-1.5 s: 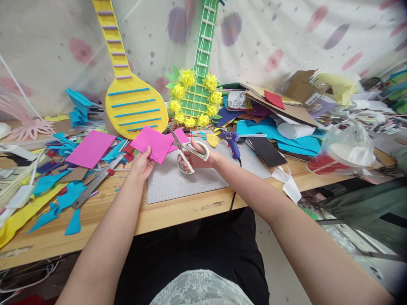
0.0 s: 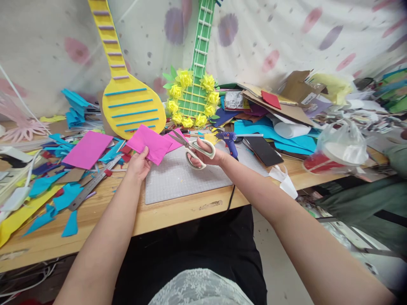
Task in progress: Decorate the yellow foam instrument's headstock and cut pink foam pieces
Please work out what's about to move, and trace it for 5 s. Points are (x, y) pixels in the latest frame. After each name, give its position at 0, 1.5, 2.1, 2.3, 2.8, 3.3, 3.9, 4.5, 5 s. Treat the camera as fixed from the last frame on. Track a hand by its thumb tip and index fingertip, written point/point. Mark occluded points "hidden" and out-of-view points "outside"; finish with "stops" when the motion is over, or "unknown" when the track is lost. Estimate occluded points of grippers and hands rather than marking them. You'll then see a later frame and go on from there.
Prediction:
folded pink foam sheet: (149, 143) (154, 144) (157, 145) (157, 145) (157, 146) (162, 147) (162, 147) (164, 149) (157, 146)
white-handled scissors: (193, 149) (183, 151) (182, 150) (183, 151) (182, 150) (183, 150) (182, 149) (184, 143) (202, 146)
left hand: (148, 148)/(148, 143) (153, 146)/(153, 144) (158, 147)/(157, 146) (157, 147)/(157, 146) (156, 148)/(156, 145) (163, 149)/(163, 148) (162, 149)/(162, 148) (164, 150)/(163, 149) (157, 150)/(156, 144)
right hand: (197, 136)/(190, 158) (188, 138)/(180, 162) (187, 141)/(182, 160) (184, 142)/(180, 160) (182, 144)/(181, 159) (184, 139)/(181, 161) (181, 139)/(182, 157) (187, 138)/(183, 151) (204, 149)/(208, 146)

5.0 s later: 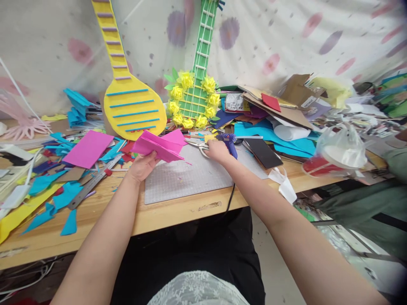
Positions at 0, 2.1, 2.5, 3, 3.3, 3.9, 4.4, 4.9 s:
folded pink foam sheet: (157, 147) (154, 152) (156, 146) (164, 151) (170, 152) (168, 152) (172, 153) (171, 154)
white-handled scissors: (202, 147) (210, 149) stops
right hand: (204, 150)/(207, 147) (172, 170)/(167, 160) (171, 164)/(170, 155) (173, 152)/(179, 149) (178, 149)/(185, 148) (177, 149)/(184, 147) (178, 150)/(184, 143) (173, 142)/(181, 136)

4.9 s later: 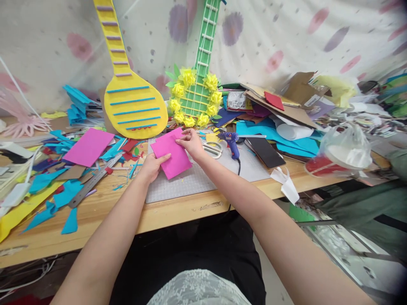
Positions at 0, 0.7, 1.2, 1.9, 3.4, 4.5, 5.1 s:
folded pink foam sheet: (172, 153) (163, 150) (156, 146) (155, 144) (155, 145) (159, 147) (160, 148)
white-handled scissors: (209, 148) (209, 148) (202, 146) (196, 152) (189, 151) stops
left hand: (173, 154)/(170, 150) (165, 151)/(160, 145) (156, 147)/(151, 140) (154, 147)/(150, 139) (154, 147)/(152, 140) (160, 149)/(157, 142) (161, 149)/(158, 143)
right hand: (175, 140)/(182, 135) (187, 145)/(190, 141) (211, 151)/(211, 147) (189, 157)/(195, 150) (183, 160)/(192, 155) (178, 158)/(188, 152) (181, 157)/(190, 153)

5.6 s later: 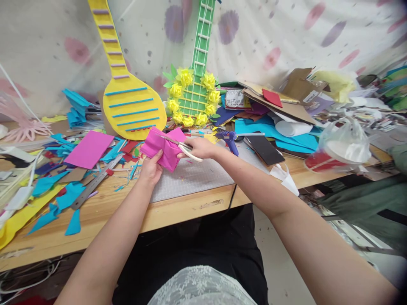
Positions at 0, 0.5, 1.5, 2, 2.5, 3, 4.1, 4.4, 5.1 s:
folded pink foam sheet: (162, 149) (163, 151) (168, 154) (169, 154) (169, 154) (164, 152) (175, 139) (173, 135) (165, 138)
white-handled scissors: (183, 147) (184, 148) (186, 147) (187, 147) (189, 147) (203, 145) (209, 146) stops
left hand: (164, 149)/(161, 142) (166, 150)/(163, 142) (169, 153)/(166, 149) (170, 153)/(166, 149) (169, 153)/(166, 149) (164, 151)/(161, 143) (150, 131)/(158, 134) (168, 137)/(171, 138) (166, 144)/(164, 142)
right hand: (177, 157)/(186, 152) (179, 155)/(186, 155) (178, 143)/(190, 159) (179, 147)/(189, 157) (181, 149)/(191, 155) (203, 149)/(209, 147) (185, 141)/(186, 135) (182, 140)/(185, 135) (177, 139)/(183, 142)

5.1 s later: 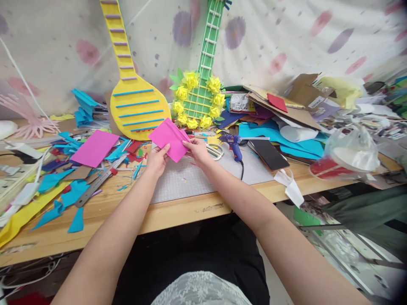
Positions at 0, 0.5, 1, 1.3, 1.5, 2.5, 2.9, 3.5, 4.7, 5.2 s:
folded pink foam sheet: (170, 139) (161, 142) (159, 145) (159, 146) (157, 145) (152, 143) (151, 144) (149, 145) hidden hidden
white-handled scissors: (212, 149) (212, 149) (206, 148) (205, 147) (206, 146) (189, 155) (198, 151) stops
left hand: (170, 145)/(168, 143) (164, 145)/(162, 143) (160, 148)/(159, 144) (159, 150)/(159, 144) (157, 149)/(157, 143) (154, 147)/(153, 141) unknown
right hand: (181, 141)/(187, 143) (181, 142)/(186, 144) (216, 154)/(215, 150) (214, 153)/(214, 148) (211, 153)/(211, 144) (183, 156)/(187, 166) (200, 135)/(191, 163) stops

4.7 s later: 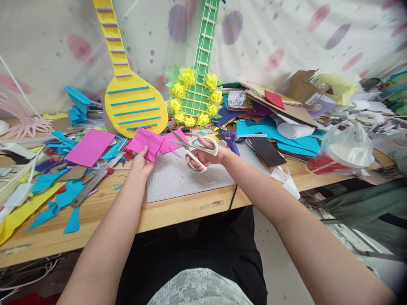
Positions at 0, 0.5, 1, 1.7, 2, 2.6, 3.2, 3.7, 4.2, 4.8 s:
folded pink foam sheet: hidden hidden (146, 143) (150, 142) (151, 141) (153, 142) (155, 143) stops
white-handled scissors: (193, 149) (193, 149) (193, 149) (185, 150) (187, 150) (190, 151) (186, 150) stops
right hand: (197, 133)/(189, 162) (197, 134)/(189, 162) (197, 134)/(188, 161) (191, 135)/(180, 161) (194, 136)/(184, 159) (193, 140)/(189, 160) (191, 135)/(183, 158) (189, 140)/(185, 159) (192, 136)/(184, 159) (188, 134)/(179, 158)

